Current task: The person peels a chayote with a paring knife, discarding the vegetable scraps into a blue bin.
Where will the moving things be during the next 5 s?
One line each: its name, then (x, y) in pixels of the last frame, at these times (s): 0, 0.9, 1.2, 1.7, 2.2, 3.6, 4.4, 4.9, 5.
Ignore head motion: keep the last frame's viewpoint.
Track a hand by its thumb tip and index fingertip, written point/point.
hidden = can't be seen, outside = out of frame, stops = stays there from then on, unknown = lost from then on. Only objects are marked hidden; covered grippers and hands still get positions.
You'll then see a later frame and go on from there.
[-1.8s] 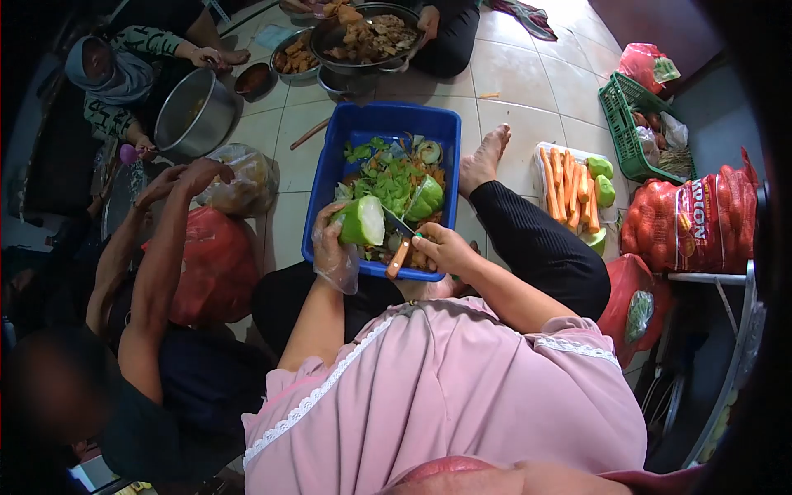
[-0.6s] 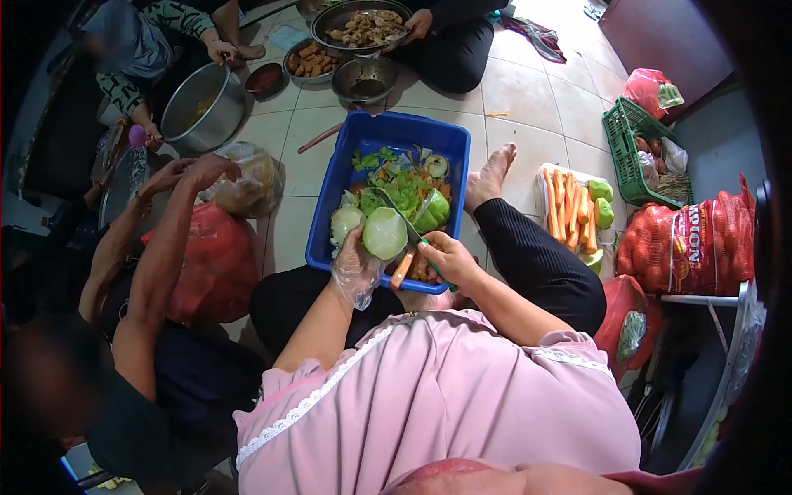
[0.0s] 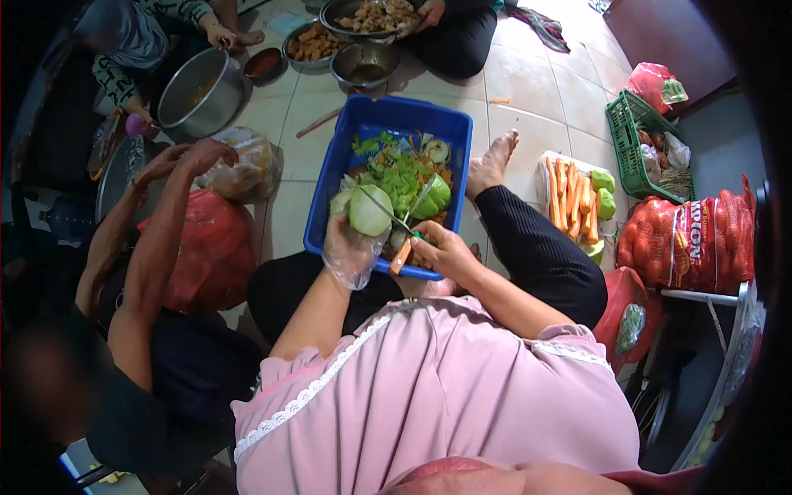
green chayote half: (369, 210) (352, 216) (350, 214) (348, 215) (342, 216) (352, 215) stops
green-handled paring knife: (401, 224) (401, 224) (400, 227) (404, 231) (399, 234) (406, 225) (391, 240) (411, 221) (392, 238)
left hand: (345, 212)/(365, 196) (352, 215)/(336, 202) (340, 213)/(332, 198) (328, 210)/(333, 196) (312, 205)/(339, 196) (332, 214)/(339, 194) (333, 210)/(352, 200) stops
right hand: (412, 239)/(412, 235) (414, 241)/(417, 228) (412, 241)/(418, 231) (409, 242)/(415, 237) (407, 245)/(410, 244) (413, 236)/(420, 228) (402, 252)/(405, 246) (415, 230)/(419, 228) (404, 251)/(408, 245)

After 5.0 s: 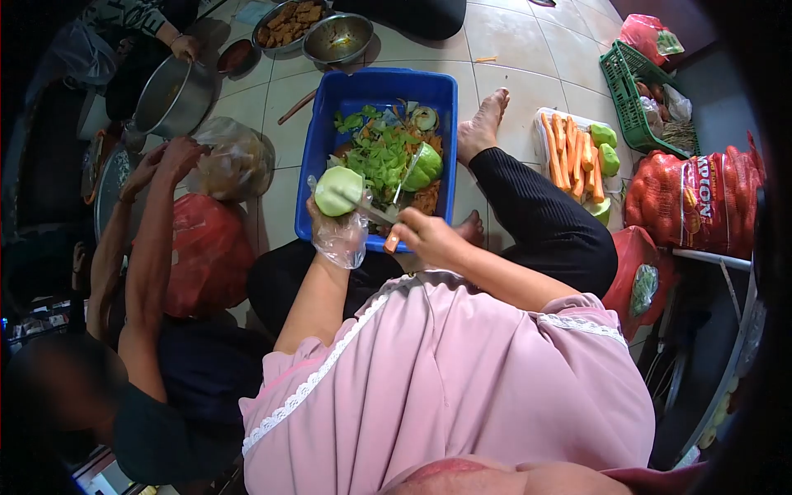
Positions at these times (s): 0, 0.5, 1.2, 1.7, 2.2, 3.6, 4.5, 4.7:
green chayote half: (338, 192) (332, 195) (351, 196) (337, 197) (325, 194) (368, 196) (362, 200) (362, 199)
green-handled paring knife: (381, 217) (407, 198) (386, 209) (419, 180) (424, 176) (395, 203) (403, 198) (403, 197)
left hand: (316, 192)/(332, 179) (308, 192)/(329, 180) (322, 189)/(344, 178) (311, 189)/(331, 176) (296, 192)/(320, 177) (343, 188)/(370, 181) (336, 191)/(364, 182) (336, 192)/(362, 184)
right hand: (395, 229)/(400, 221) (416, 208)/(419, 209) (400, 222)/(404, 217) (428, 189)/(431, 189) (433, 183)/(437, 194) (407, 210)/(418, 201) (414, 203)/(426, 198) (414, 202)/(427, 197)

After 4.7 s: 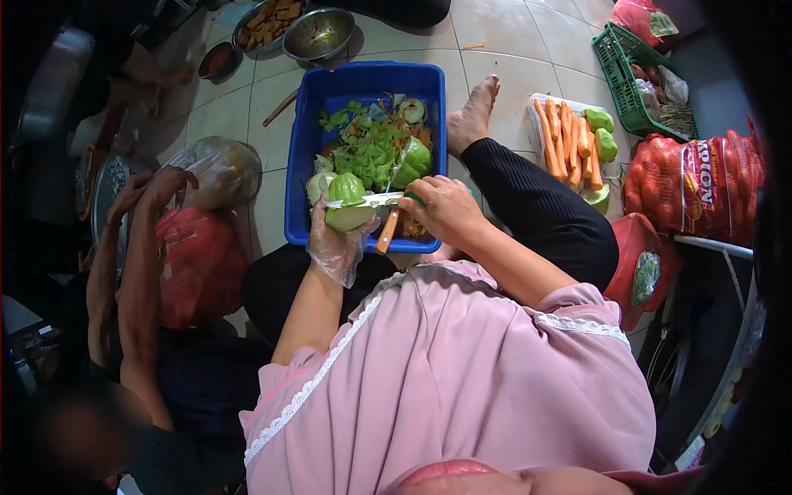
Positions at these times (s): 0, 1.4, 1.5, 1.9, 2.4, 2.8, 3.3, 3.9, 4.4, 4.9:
green-handled paring knife: (391, 198) (391, 210) (391, 209) (397, 196) (389, 212) (396, 201) (391, 208) (408, 181) (393, 199) (418, 181)
right hand: (402, 202)/(416, 196) (405, 214)/(424, 214) (405, 215)/(425, 213) (408, 203)/(428, 205) (404, 219)/(419, 214) (406, 208)/(422, 205) (404, 216)/(421, 213) (418, 187)/(435, 193) (404, 206)/(423, 205) (425, 186)/(441, 191)

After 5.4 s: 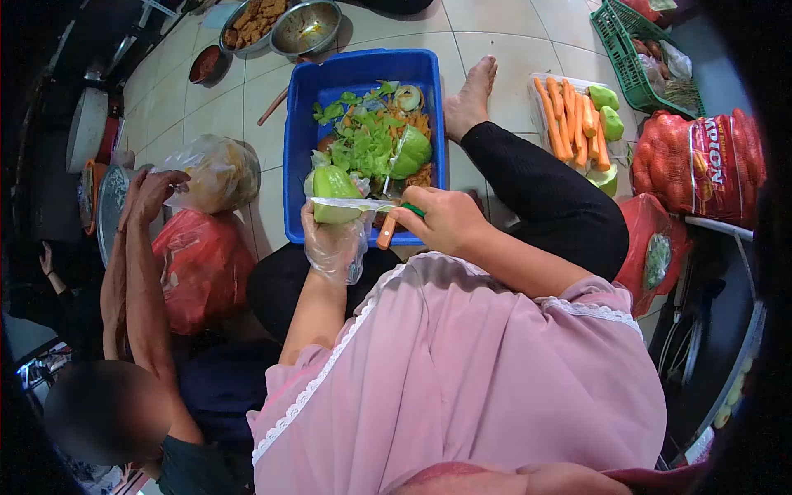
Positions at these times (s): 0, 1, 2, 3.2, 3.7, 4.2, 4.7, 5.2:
green-handled paring knife: (379, 207) (388, 192) (396, 182) (386, 187) (384, 200) (385, 193) (392, 173) (388, 187)
right hand: (396, 214)/(417, 211) (399, 199)/(421, 200) (403, 188)/(423, 185) (400, 194)/(415, 204) (396, 205)/(415, 211) (394, 203)/(414, 201) (402, 180)/(416, 187) (403, 195)/(420, 194)

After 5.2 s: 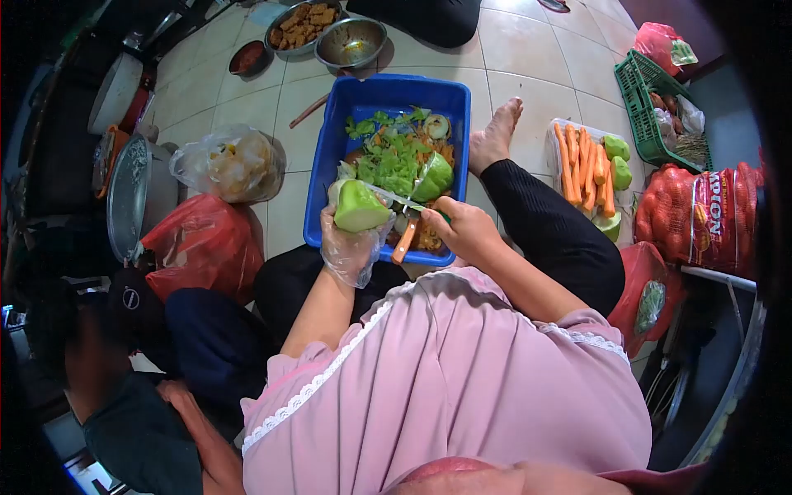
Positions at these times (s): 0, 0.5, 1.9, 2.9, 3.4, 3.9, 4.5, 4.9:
green-handled paring knife: (413, 205) (406, 219) (403, 219) (417, 206) (415, 209) (407, 218) (407, 212) (412, 201)
right hand: (426, 214)/(440, 216) (417, 228)/(438, 229) (417, 228)/(433, 227) (423, 210)/(439, 213) (424, 215)/(437, 218) (416, 227)/(436, 228) (415, 220)/(434, 221) (422, 207)/(440, 210)

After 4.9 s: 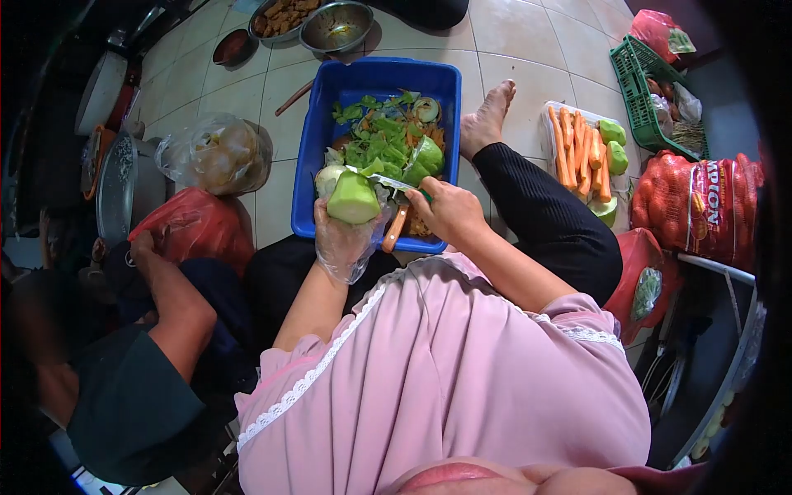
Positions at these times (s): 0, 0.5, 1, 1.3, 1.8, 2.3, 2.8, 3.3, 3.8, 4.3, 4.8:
green-handled paring knife: (401, 187) (405, 185) (395, 208) (394, 207) (395, 196) (394, 203) (393, 206) (401, 189) (422, 174) (419, 169) (392, 208)
right hand: (411, 193)/(430, 196) (420, 191)/(429, 203) (406, 215)/(426, 219) (406, 216)/(426, 218) (405, 204)/(422, 202) (405, 209)/(420, 216) (405, 214)/(426, 216) (409, 196)/(429, 196) (432, 185)/(448, 188) (428, 181)/(445, 184) (404, 216)/(425, 220)

